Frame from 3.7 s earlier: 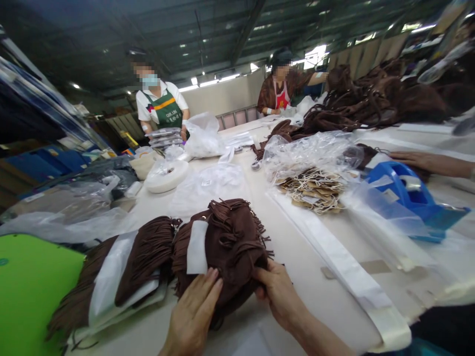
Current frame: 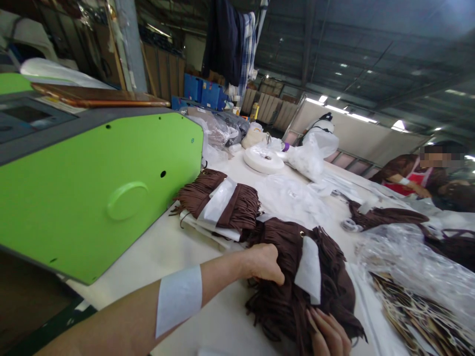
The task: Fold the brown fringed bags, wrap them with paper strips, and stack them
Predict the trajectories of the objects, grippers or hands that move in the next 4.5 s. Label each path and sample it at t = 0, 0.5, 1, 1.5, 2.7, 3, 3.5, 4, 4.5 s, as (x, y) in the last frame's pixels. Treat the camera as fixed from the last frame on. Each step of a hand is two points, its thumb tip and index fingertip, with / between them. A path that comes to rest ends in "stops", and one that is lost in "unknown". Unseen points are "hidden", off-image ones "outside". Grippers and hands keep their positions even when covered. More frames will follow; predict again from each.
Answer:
brown fringed bag: (306, 279) (304, 278) (306, 279) (308, 276) (317, 276) (311, 277) (314, 275) (312, 269) (317, 271)
left hand: (280, 284)/(274, 273) (264, 272)/(261, 272) (280, 264)/(274, 262) (280, 266)/(273, 262) (288, 263)/(282, 256) (273, 262)/(271, 251) (289, 281)/(280, 269) (271, 275)/(260, 255) (304, 307)/(318, 298)
right hand: (308, 335)/(305, 311) (310, 328)/(302, 310) (307, 327)/(302, 312) (307, 330)/(301, 316) (290, 311)/(299, 291) (312, 318)/(299, 301) (314, 324)/(297, 302) (314, 321)/(296, 302) outside/(338, 341)

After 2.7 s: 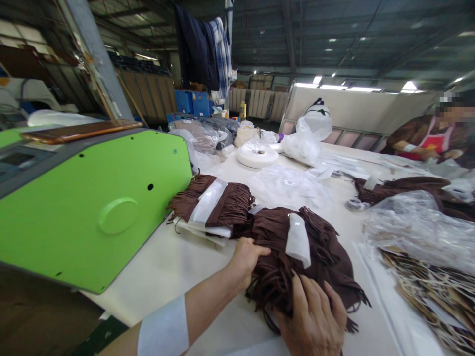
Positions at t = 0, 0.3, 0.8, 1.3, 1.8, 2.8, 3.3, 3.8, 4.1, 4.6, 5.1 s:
white paper sheet: hidden hidden (275, 352) (275, 352) (275, 352) outside outside (301, 307) (316, 315) (324, 322) (337, 309)
left hand: (275, 251)/(271, 246) (263, 252)/(262, 243) (275, 268)/(270, 258) (260, 264)/(250, 248) (292, 291)/(306, 280) (289, 280)/(293, 275) (289, 296)/(299, 282) (276, 273)/(302, 280) (289, 318)/(305, 286) (296, 315)/(307, 295) (296, 302)/(303, 283)
right hand: (280, 296)/(288, 276) (301, 300)/(287, 286) (303, 306)/(286, 287) (301, 303)/(285, 287) (336, 341)/(322, 318) outside/(271, 339) outside (349, 337)/(325, 303) (339, 318)/(323, 304) (324, 330)/(315, 306) (337, 343)/(332, 321)

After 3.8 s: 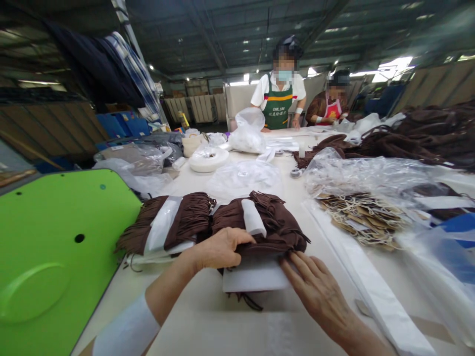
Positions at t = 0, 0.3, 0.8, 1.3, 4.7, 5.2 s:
long white paper strip: (279, 331) (279, 331) (279, 331) (279, 331) (245, 179) (234, 224)
white paper sheet: (256, 275) (270, 275) (273, 277) (277, 262) hidden hidden
left hand: (235, 258)/(257, 253) (259, 290)/(264, 256) (263, 283)/(266, 263) (257, 273)/(259, 255) unknown
right hand: (299, 276)/(281, 261) (291, 266)/(282, 263) (284, 282)/(272, 267) (294, 286)/(284, 272) (248, 182)/(244, 191) (240, 224)/(237, 229)

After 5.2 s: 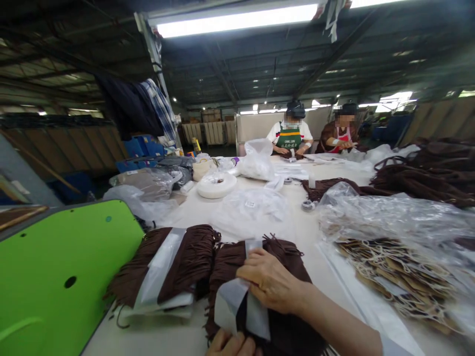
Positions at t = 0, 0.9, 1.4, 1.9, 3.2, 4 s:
brown fringed bag: (260, 295) (263, 298) (264, 294) (265, 300) (268, 301) (266, 304)
long white paper strip: (241, 287) (263, 294) (260, 292) (263, 301) (266, 303) (265, 308)
right hand: (247, 280)/(243, 287) (285, 336)/(257, 320) (277, 355)/(255, 333) outside/(256, 348) outside outside

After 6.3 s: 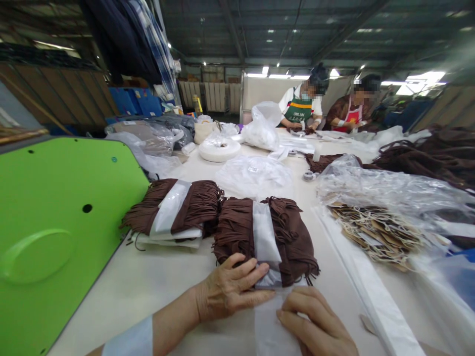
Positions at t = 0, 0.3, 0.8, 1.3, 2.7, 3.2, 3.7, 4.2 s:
long white paper strip: (266, 240) (264, 242) (264, 238) (264, 237) (264, 230) (261, 230) (261, 229) (264, 235)
left hand: (255, 294)/(272, 295) (266, 306)/(269, 294) (266, 304)/(268, 292) (260, 277)/(257, 259) (269, 270)/(270, 255) (269, 271)/(268, 252) (265, 271)/(267, 252) (264, 267)/(268, 250)

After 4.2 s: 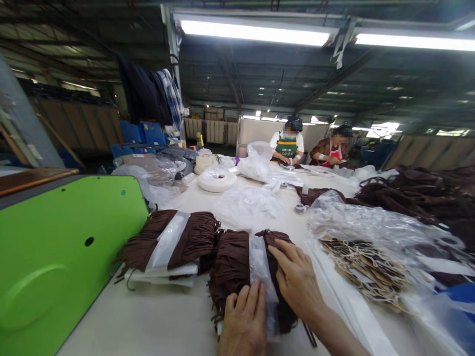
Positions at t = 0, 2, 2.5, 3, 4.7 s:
brown fringed bag: (256, 277) (259, 247) (265, 265) (294, 260) (307, 314)
long white paper strip: (260, 270) (259, 248) (264, 265) (287, 264) (312, 330)
white paper sheet: hidden hidden hidden (267, 309) (255, 355)
right hand: (281, 268)/(265, 251) (258, 245)/(258, 245) (267, 249)/(257, 245) (301, 231)/(289, 227) (326, 290)/(307, 282)

